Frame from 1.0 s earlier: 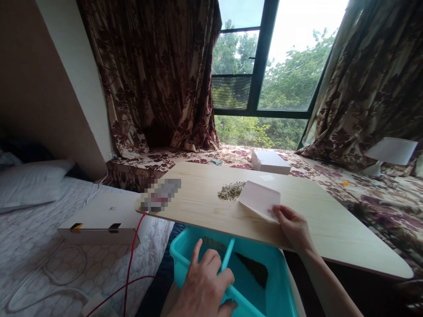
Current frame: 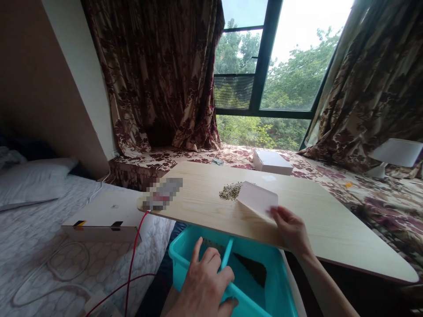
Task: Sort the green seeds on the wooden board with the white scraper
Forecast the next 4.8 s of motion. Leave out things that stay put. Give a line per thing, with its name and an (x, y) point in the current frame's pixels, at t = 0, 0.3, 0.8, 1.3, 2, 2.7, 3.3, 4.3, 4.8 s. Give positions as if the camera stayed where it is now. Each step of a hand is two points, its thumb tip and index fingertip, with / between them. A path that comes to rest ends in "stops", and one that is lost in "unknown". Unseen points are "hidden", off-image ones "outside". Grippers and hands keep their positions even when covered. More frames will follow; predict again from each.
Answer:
white plastic scraper: (257, 200) (252, 204) (248, 206) (257, 195) (257, 198) (250, 209) (257, 194) stops
teal two-compartment plastic bin: (229, 271) (229, 271) (226, 269) (213, 266) (213, 265) (204, 262) (218, 268) stops
left hand: (237, 297)/(227, 281) (236, 294)/(229, 281) (230, 291)/(225, 282) (208, 289)/(213, 282) (203, 287)/(210, 281) (201, 279)/(206, 274) (213, 290)/(217, 282) stops
right hand: (272, 209)/(268, 207) (267, 213)/(262, 212) (264, 217)/(261, 215) (271, 202)/(267, 204) (273, 206)/(268, 206) (272, 215)/(267, 215) (271, 207)/(267, 202) stops

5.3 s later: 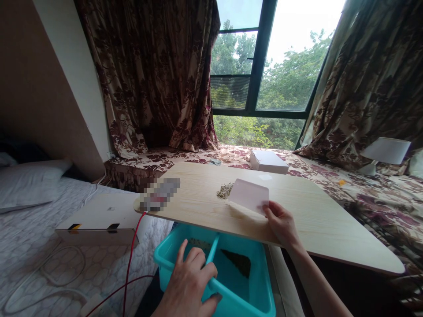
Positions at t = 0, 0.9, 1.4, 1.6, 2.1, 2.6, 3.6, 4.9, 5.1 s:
white plastic scraper: (249, 195) (235, 220) (248, 198) (246, 198) (235, 201) (253, 189) (249, 195) stops
teal two-compartment plastic bin: (214, 267) (228, 269) (225, 269) (225, 268) (223, 267) (209, 264) (207, 264) stops
left hand: (211, 289)/(213, 281) (232, 289)/(228, 278) (231, 289)/(224, 278) (230, 289)/(224, 278) (230, 286)/(223, 274) (211, 281)/(210, 274) (205, 284)/(209, 277) stops
right hand: (264, 205)/(260, 203) (255, 226)/(252, 224) (262, 208)/(257, 206) (260, 208)/(256, 205) (250, 210)/(245, 209) (265, 199)/(262, 197) (265, 203)/(260, 201) stops

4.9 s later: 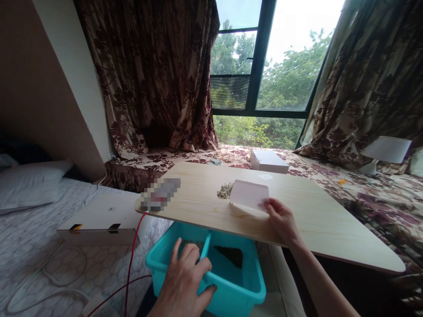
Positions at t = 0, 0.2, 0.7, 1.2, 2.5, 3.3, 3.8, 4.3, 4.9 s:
white plastic scraper: (249, 195) (248, 197) (238, 217) (252, 192) (248, 193) (245, 192) stops
left hand: (203, 284)/(208, 275) (203, 283)/(208, 276) (200, 277)/(205, 271) (213, 290)/(214, 282) (210, 292)/(213, 283) (207, 290)/(211, 280) (202, 288)/(208, 281) (200, 288)/(207, 281) (195, 279)/(201, 274)
right hand: (266, 202)/(261, 200) (264, 204)/(260, 202) (256, 218)/(252, 217) (264, 198)/(262, 196) (261, 199)/(258, 199) (259, 199)/(256, 198) stops

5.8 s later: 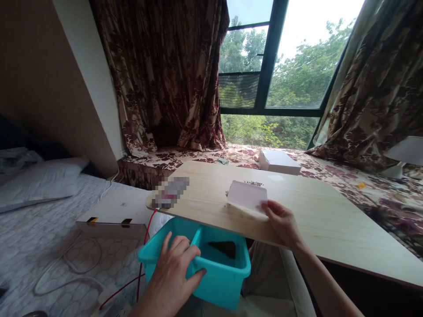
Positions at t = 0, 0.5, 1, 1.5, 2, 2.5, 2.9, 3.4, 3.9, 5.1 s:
white plastic scraper: (247, 196) (243, 205) (251, 194) (249, 196) (248, 195) (244, 208) (263, 190) (267, 196) (259, 201) (244, 221)
teal two-compartment plastic bin: (197, 256) (195, 255) (197, 258) (196, 259) (197, 258) (197, 257) (206, 260) (244, 271) (244, 273) (238, 271)
left hand: (198, 266)/(199, 262) (195, 267)/(197, 262) (198, 269)/(200, 264) (198, 269)/(199, 264) (198, 270)/(200, 264) (198, 268)/(199, 263) (204, 275)/(209, 268) (253, 305)/(243, 283) (245, 312)/(238, 293) (240, 308)/(236, 292)
right hand: (262, 203)/(259, 203) (259, 211)/(257, 211) (265, 201)/(261, 200) (263, 202)/(260, 202) (263, 203)/(260, 202) (262, 213)/(259, 214) (276, 200)/(274, 198) (283, 207)/(278, 204) (275, 209)/(270, 206) (264, 229)/(262, 228)

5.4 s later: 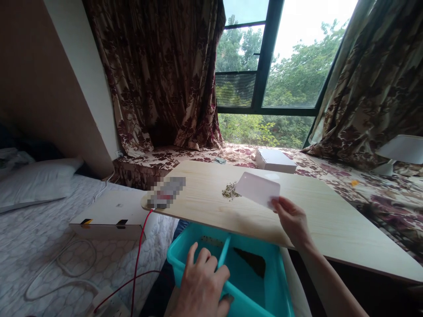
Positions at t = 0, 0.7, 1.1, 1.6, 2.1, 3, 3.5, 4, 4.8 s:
white plastic scraper: (258, 189) (251, 194) (250, 195) (252, 194) (252, 196) (248, 196) (243, 202) (244, 203) (266, 191)
teal two-compartment plastic bin: (227, 267) (217, 265) (218, 265) (217, 265) (216, 265) (203, 259) (200, 257) (199, 255) (237, 267)
left hand: (227, 292)/(225, 282) (217, 285)/(218, 279) (216, 286)/(217, 279) (213, 285)/(216, 280) (214, 286)/(216, 280) (201, 272)/(206, 266) (200, 269)/(203, 265) (198, 267)/(203, 263) (237, 288)/(232, 288)
right hand: (272, 200)/(268, 196) (267, 201)/(263, 200) (266, 202)/(262, 201) (269, 203)/(264, 201) (269, 205)/(263, 202) (264, 203)/(260, 202) (262, 207)/(258, 207) (261, 208)/(257, 207) (280, 199)/(278, 196)

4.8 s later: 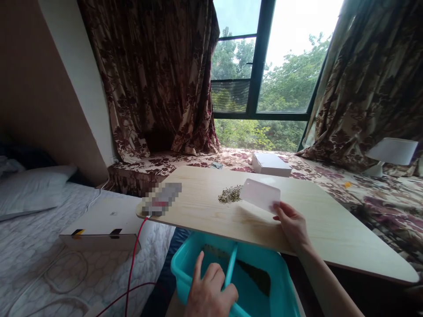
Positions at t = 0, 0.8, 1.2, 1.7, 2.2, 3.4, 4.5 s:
white plastic scraper: (260, 195) (255, 196) (253, 195) (255, 196) (254, 200) (252, 197) (250, 198)
teal two-compartment plastic bin: (233, 275) (230, 277) (226, 276) (220, 275) (215, 274) stops
left hand: (234, 297)/(229, 297) (227, 309)/(228, 302) (223, 306)/(223, 298) (217, 302)/(217, 296) (210, 295)/(213, 291) stops
right hand: (274, 203)/(273, 200) (268, 201)/(266, 199) (267, 201)/(264, 199) (269, 203)/(267, 200) (270, 204)/(267, 204) (266, 200)/(264, 199) (265, 201)/(263, 201)

